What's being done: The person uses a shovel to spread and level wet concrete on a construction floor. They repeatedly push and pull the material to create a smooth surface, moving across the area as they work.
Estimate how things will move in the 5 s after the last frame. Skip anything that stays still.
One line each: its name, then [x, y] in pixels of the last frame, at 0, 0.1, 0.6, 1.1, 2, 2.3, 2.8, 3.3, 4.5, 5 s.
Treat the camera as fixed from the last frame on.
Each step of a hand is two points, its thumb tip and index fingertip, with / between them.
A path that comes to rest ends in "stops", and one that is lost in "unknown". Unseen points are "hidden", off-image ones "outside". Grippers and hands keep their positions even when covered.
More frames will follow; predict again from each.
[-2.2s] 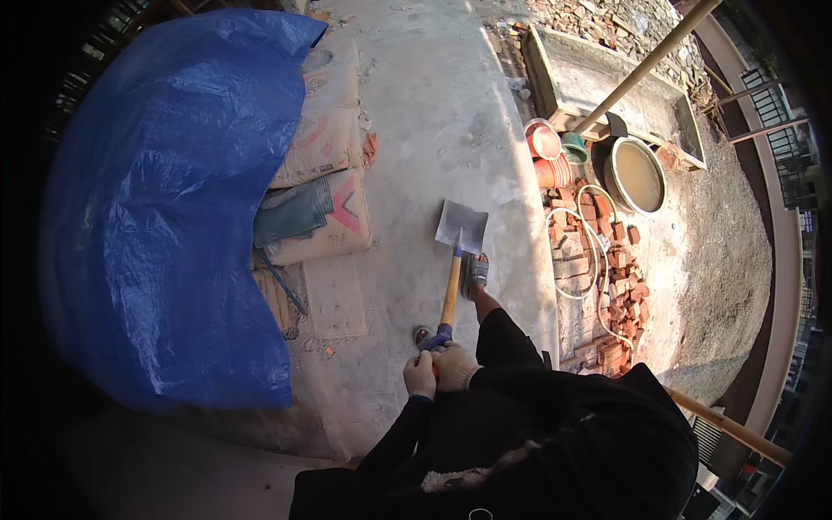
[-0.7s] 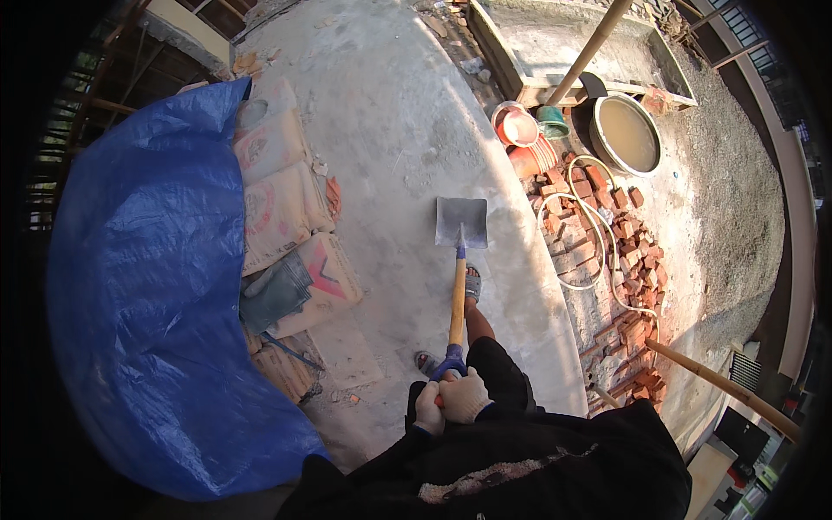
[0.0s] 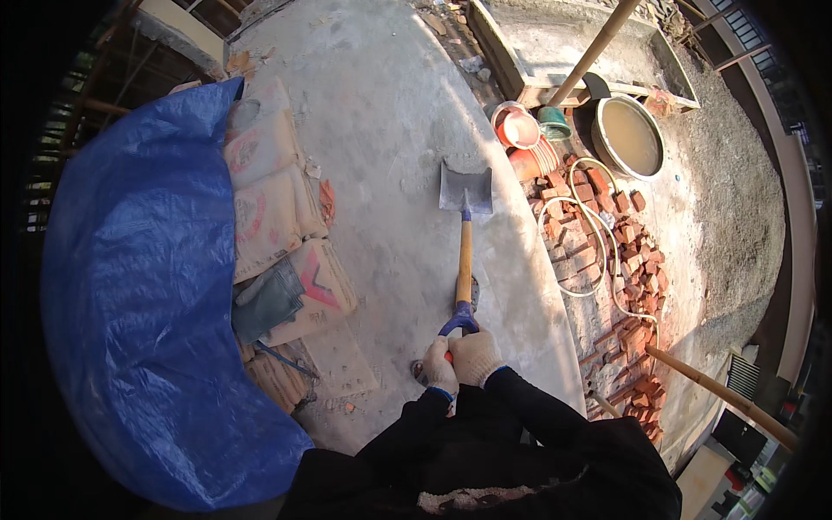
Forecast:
metal shovel with wooden shaft and blue handle: [465, 247] [466, 249] [463, 277] [470, 307] [476, 287] [493, 296] [493, 277] [498, 256] [494, 215] [499, 241]
left hand: [441, 342]/[452, 343] [445, 339]/[456, 343] [443, 379]/[451, 379] [464, 409]/[471, 415] [467, 386]/[471, 387] [411, 384]/[413, 392] [389, 354]/[391, 354] [362, 402]/[363, 406] [465, 271]/[468, 278] [484, 335]/[489, 338]
right hand: [456, 363]/[461, 355] [458, 364]/[462, 358] [456, 399]/[458, 392] [466, 426]/[473, 422] [469, 404]/[480, 397] [507, 408]/[512, 403] [492, 373]/[497, 368] [499, 355]/[500, 351] [466, 304]/[471, 299] [497, 367]/[516, 327]

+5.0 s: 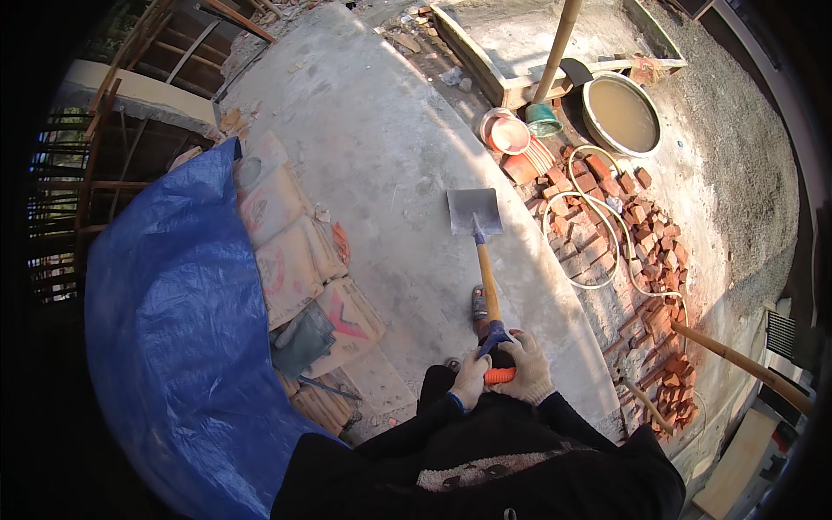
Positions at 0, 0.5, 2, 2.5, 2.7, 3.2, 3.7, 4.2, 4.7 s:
metal shovel with wooden shaft and blue handle: [486, 270] [484, 288] [532, 252] [537, 258] [516, 234] [500, 223] [501, 229] [500, 222] [466, 156]
left hand: [485, 354]/[491, 356] [496, 352]/[496, 363] [549, 302]/[562, 313] [574, 325]/[576, 335] [542, 294]/[541, 308] [511, 284]/[517, 298] [509, 296]/[514, 309] [516, 292]/[522, 306] [479, 196]/[484, 215]
right hand: [494, 383]/[507, 347] [523, 354]/[522, 362] [581, 293]/[574, 298] [597, 316]/[597, 316] [566, 283]/[564, 285] [538, 280]/[536, 284] [533, 292]/[532, 294] [538, 294]/[540, 297] [502, 199]/[505, 204]

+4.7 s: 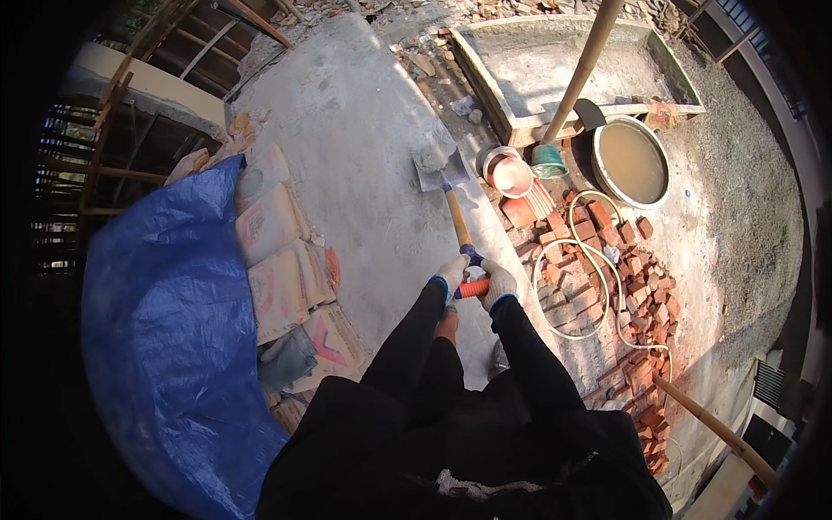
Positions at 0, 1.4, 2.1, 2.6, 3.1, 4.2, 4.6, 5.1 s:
metal shovel with wooden shaft and blue handle: [456, 212] [465, 272] [446, 372] [372, 424] [359, 387] [360, 323] [338, 377] [355, 244]
left hand: [465, 253]/[468, 271] [496, 338]/[499, 349] [479, 421]/[477, 424] [357, 456]/[365, 461] [348, 417]/[352, 423] [337, 375]/[342, 380] [300, 437]/[307, 445] [327, 304]/[333, 309]
right hand: [486, 262]/[489, 266] [519, 342]/[519, 347] [486, 422]/[482, 414] [382, 474]/[393, 465] [364, 425]/[372, 418] [363, 381]/[372, 377] [325, 443]/[337, 444] [350, 302]/[354, 308]

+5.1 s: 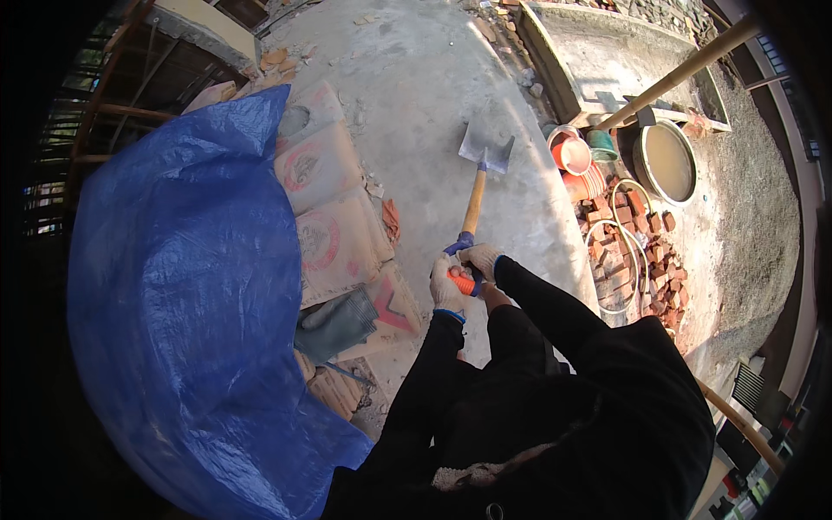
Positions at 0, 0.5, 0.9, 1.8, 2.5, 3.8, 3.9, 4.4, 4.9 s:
metal shovel with wooden shaft and blue handle: [476, 196] [459, 280] [469, 233] [512, 221] [507, 216] [436, 238] [440, 222] [444, 261] [474, 134]
left hand: [440, 261]/[447, 267] [404, 369]/[409, 380] [411, 303]/[414, 315] [498, 293]/[504, 303] [474, 291]/[478, 302] [431, 313]/[436, 319] [433, 286]/[439, 291] [399, 343]/[406, 351] [433, 182]/[443, 188]
right hand: [456, 259]/[460, 266] [424, 366]/[432, 370] [428, 305]/[433, 309] [502, 294]/[501, 297] [484, 293]/[485, 296] [445, 303]/[451, 310] [451, 281]/[452, 286] [424, 338]/[432, 338] [452, 196]/[450, 202]

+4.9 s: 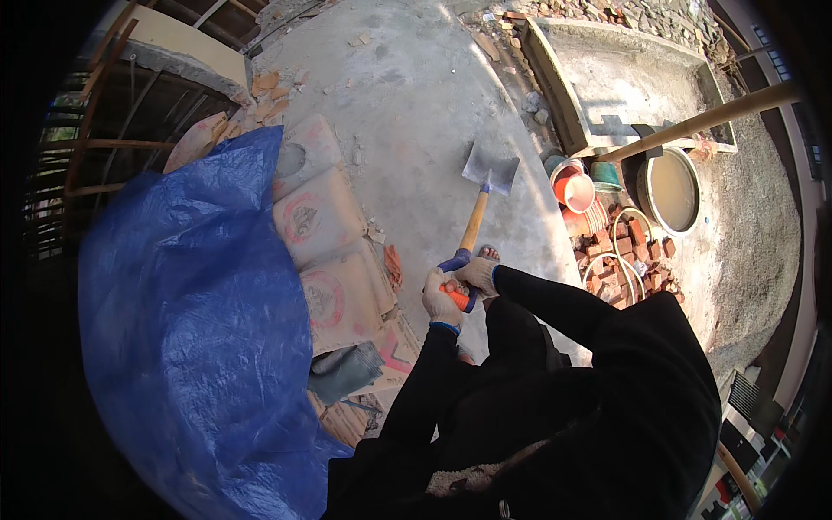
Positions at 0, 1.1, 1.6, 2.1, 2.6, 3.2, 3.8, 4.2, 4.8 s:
metal shovel with wooden shaft and blue handle: [477, 213] [518, 139] [437, 289] [421, 252] [477, 110] [439, 286] [439, 285] [443, 288] [436, 292]
left hand: [435, 271]/[445, 278] [494, 181]/[508, 180] [381, 371]/[392, 380] [367, 341]/[377, 352] [451, 158]/[461, 160] [378, 381]/[386, 393] [373, 382]/[381, 394] [384, 389]/[392, 400] [378, 388]/[386, 397]
right hand: [454, 277]/[451, 282] [501, 191]/[506, 200] [412, 369]/[419, 368] [395, 334]/[400, 338] [461, 171]/[467, 178] [405, 377]/[420, 381] [398, 377]/[408, 383] [409, 392]/[416, 390] [404, 385]/[411, 388]

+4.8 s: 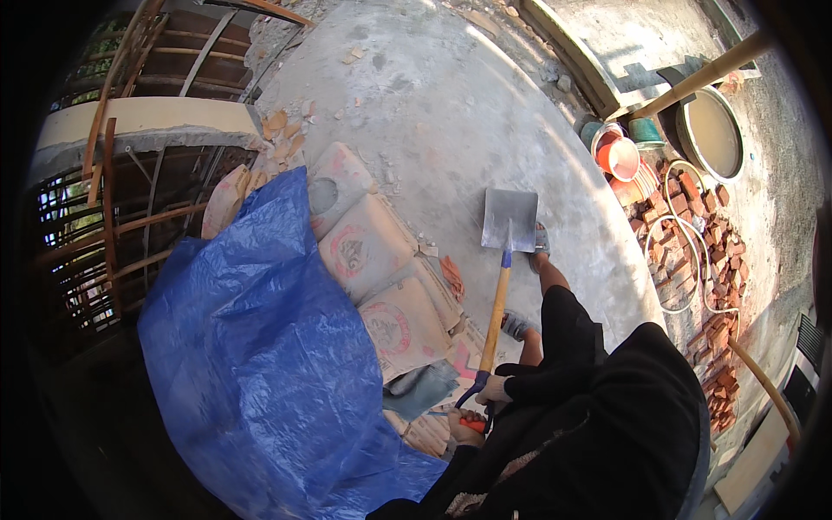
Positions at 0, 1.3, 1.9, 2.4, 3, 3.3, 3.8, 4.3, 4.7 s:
metal shovel with wooden shaft and blue handle: [498, 304] [531, 115] [526, 198] [517, 187] [599, 237] [602, 267] [607, 145] [629, 256] [626, 310]
left hand: [454, 410]/[462, 417] [518, 173]/[528, 171] [502, 317]/[511, 324] [484, 271]/[503, 278] [606, 299]/[606, 299] [471, 318]/[465, 319] [468, 254]/[469, 256] [511, 229]/[508, 231] [422, 284]/[421, 287]
right hand: [478, 403]/[486, 403] [531, 175]/[533, 183] [526, 299]/[531, 301] [508, 265]/[510, 274] [677, 285]/[667, 295] [657, 351]/[648, 356] [658, 201]/[655, 212] [676, 344]/[673, 352] [661, 398]/[657, 405]

